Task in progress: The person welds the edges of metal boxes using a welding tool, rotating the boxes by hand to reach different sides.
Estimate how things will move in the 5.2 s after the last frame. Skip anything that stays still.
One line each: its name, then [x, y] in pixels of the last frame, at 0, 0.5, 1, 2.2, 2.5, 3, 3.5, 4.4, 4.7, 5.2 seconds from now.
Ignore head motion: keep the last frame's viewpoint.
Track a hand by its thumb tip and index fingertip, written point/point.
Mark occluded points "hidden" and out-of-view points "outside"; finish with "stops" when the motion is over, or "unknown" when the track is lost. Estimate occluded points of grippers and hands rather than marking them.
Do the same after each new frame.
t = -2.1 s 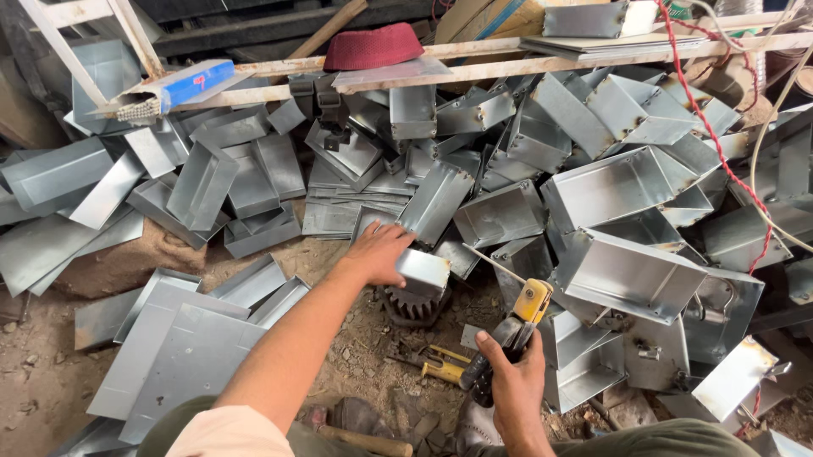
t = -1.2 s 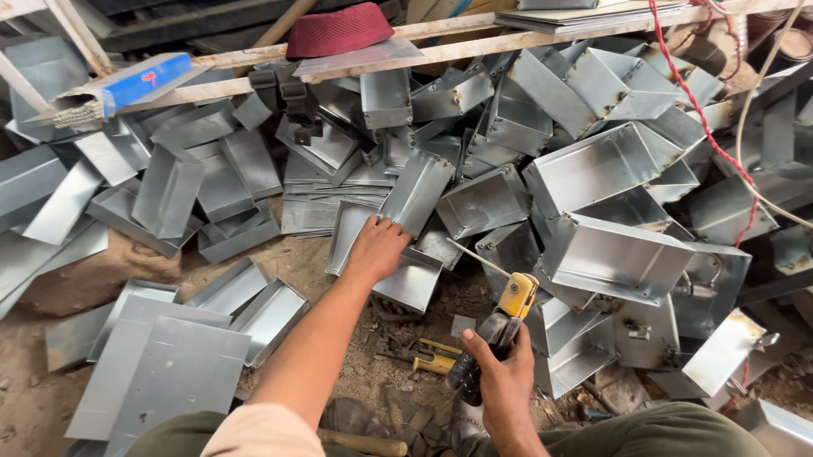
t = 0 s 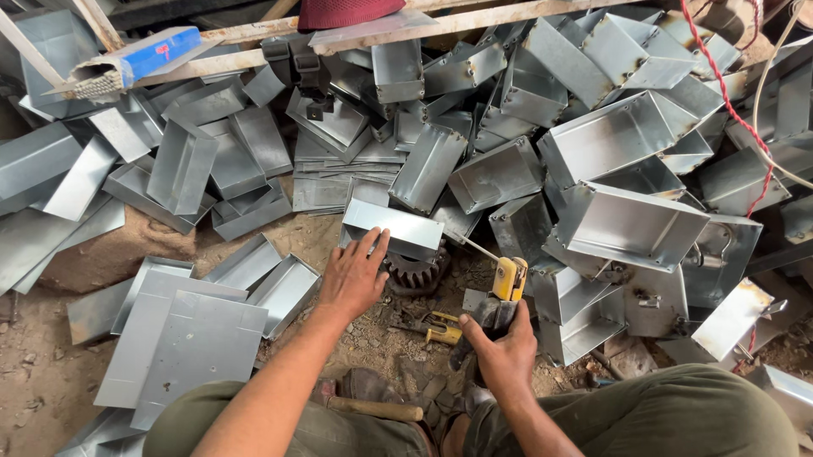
left hand: [385, 276]/[383, 230] [373, 279]/[387, 236] [367, 276]/[388, 235] [369, 277]/[385, 236] [369, 277]/[385, 237] [371, 275]/[386, 236] [369, 274]/[386, 234] [473, 366]/[461, 346] [475, 363]/[462, 347] [475, 365]/[463, 353]

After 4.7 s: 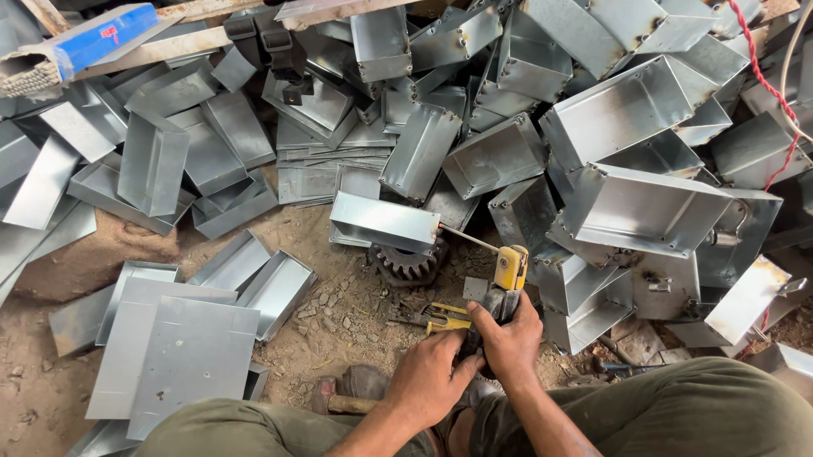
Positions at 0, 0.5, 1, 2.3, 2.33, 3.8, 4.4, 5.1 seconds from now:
small rectangular sheet-metal box: [385, 223] [385, 223] [385, 223] [385, 223] [385, 223] [387, 250] [389, 235] [386, 238]
yellow and black welding electrode holder with rod: [503, 296] [501, 298] [512, 298] [517, 289] [519, 291] [531, 278] [520, 284] [505, 304]
left hand: [480, 361]/[466, 344] [480, 364]/[467, 350] [481, 363]/[470, 345] [479, 356]/[473, 329] [480, 356]/[474, 329] [396, 239]/[399, 234] [423, 258]/[407, 229] [477, 368]/[463, 357]
right hand: [474, 304]/[489, 297] [473, 308]/[491, 302] [484, 306]/[499, 303] [491, 295]/[505, 291] [493, 294]/[506, 291] [502, 274]/[515, 271] [489, 286]/[503, 282] [476, 312]/[491, 306]

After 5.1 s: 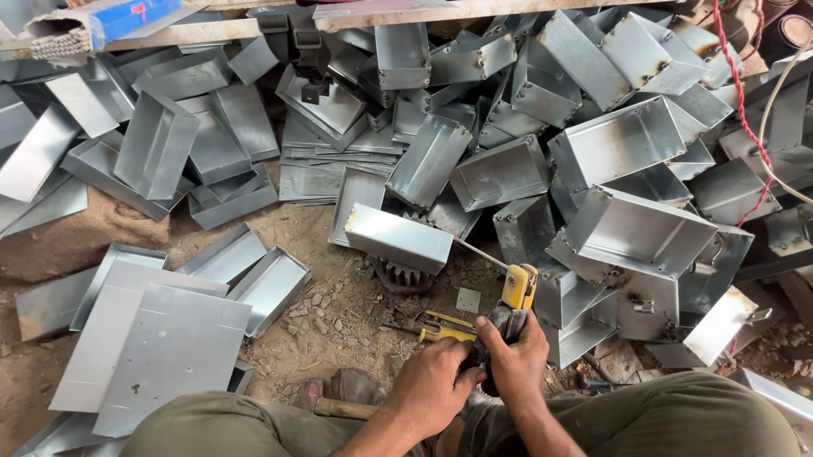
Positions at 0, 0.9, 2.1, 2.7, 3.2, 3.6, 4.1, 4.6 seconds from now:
yellow and black welding electrode holder with rod: [511, 314] [517, 315] [512, 320] [520, 326] [511, 331] [509, 331] [509, 333] [515, 335]
left hand: [483, 373]/[468, 362] [481, 369]/[468, 362] [481, 374]/[471, 356] [485, 382]/[472, 369] [482, 398]/[465, 378] [481, 395]/[465, 375] [480, 396]/[467, 374] [488, 401]/[472, 373]
right hand: [483, 319]/[496, 315] [488, 317]/[503, 317] [483, 323]/[498, 324] [495, 327]/[506, 331] [484, 335]/[497, 333] [483, 336]/[497, 329] [480, 336]/[494, 333] [488, 340]/[502, 338]

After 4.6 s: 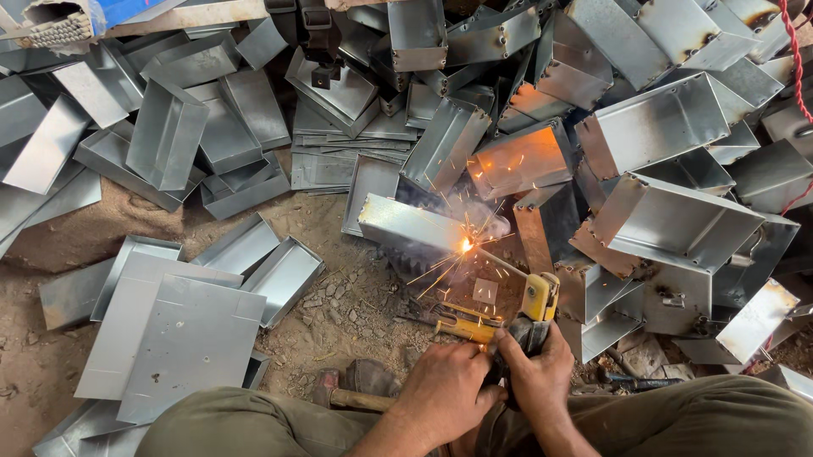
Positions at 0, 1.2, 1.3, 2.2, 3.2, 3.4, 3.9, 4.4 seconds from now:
yellow and black welding electrode holder with rod: [531, 326] [532, 327] [536, 324] [535, 312] [538, 309] [536, 308] [543, 309] [543, 316]
left hand: [502, 396]/[486, 367] [501, 401]/[480, 374] [501, 401]/[481, 372] outside outside outside outside [503, 382]/[471, 365]
right hand: [502, 331]/[517, 329] [502, 334]/[515, 335] [509, 331]/[523, 328] [507, 313]/[519, 314] [514, 308]/[524, 307] [513, 307]/[523, 307] [511, 308]/[527, 310] [521, 319]/[534, 307]

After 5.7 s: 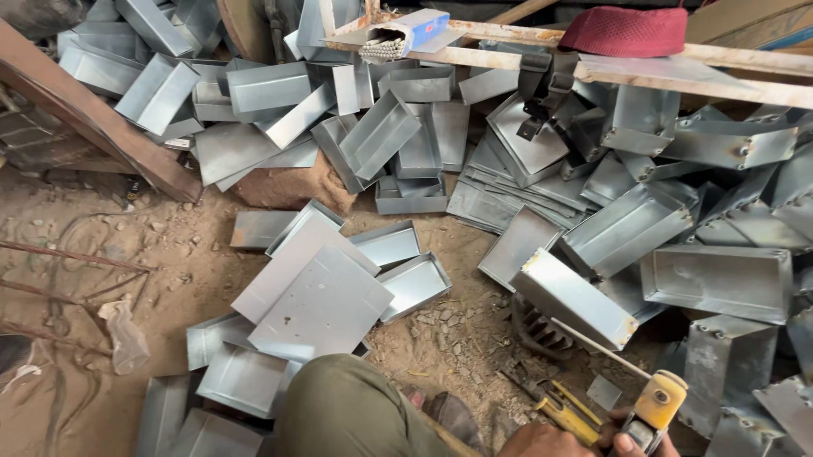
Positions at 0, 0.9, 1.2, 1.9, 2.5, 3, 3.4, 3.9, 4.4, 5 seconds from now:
yellow and black welding electrode holder with rod: [643, 429] [631, 425] [627, 424] [626, 419] [628, 422] [611, 417] [635, 426] [666, 430] [699, 439] [704, 428]
left hand: outside outside/[577, 456] outside/[578, 455] [584, 453]/[585, 448] outside outside outside outside outside/[587, 444] outside/[605, 444]
right hand: [617, 423]/[617, 408] [601, 414]/[603, 397] [601, 413]/[603, 397] [604, 416]/[607, 401] [607, 417]/[607, 405] [602, 425]/[589, 403] [612, 433]/[618, 412] [636, 427]/[645, 413] [665, 432]/[669, 428] [677, 430]/[676, 420]

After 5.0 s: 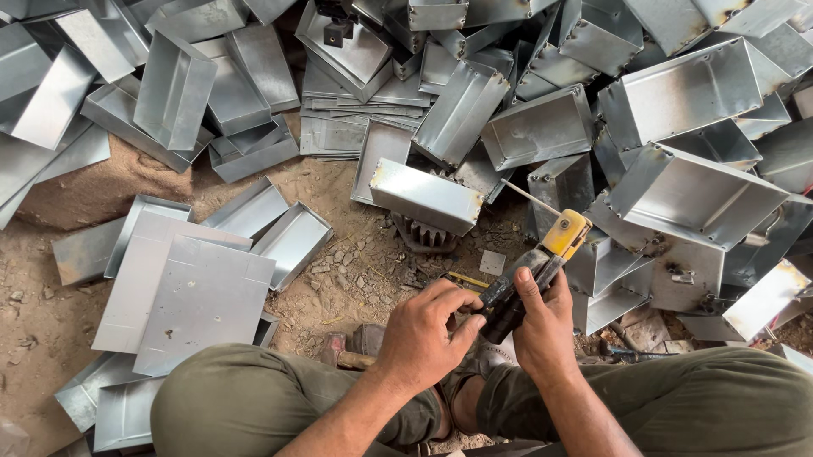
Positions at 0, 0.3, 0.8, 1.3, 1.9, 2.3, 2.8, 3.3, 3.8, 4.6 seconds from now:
yellow and black welding electrode holder with rod: [542, 260] [538, 259] [536, 260] [530, 274] [530, 274] [528, 274] [531, 270] [552, 268] [551, 263] [537, 262]
left hand: [481, 324]/[475, 310] [485, 324]/[480, 309] [478, 325]/[468, 323] [462, 318]/[455, 311] [463, 313]/[456, 310] [463, 300]/[454, 296] [460, 291]/[448, 286] [481, 320]/[465, 299] [512, 358]/[497, 320] [516, 375]/[503, 341]
right hand: [525, 271]/[527, 263] [525, 272]/[517, 262] [504, 284]/[517, 267] [494, 293]/[516, 275] [495, 291]/[515, 273] [497, 289]/[510, 272] [504, 288]/[515, 269] [535, 283]/[529, 269] [571, 279]/[536, 248] [562, 278]/[521, 247]

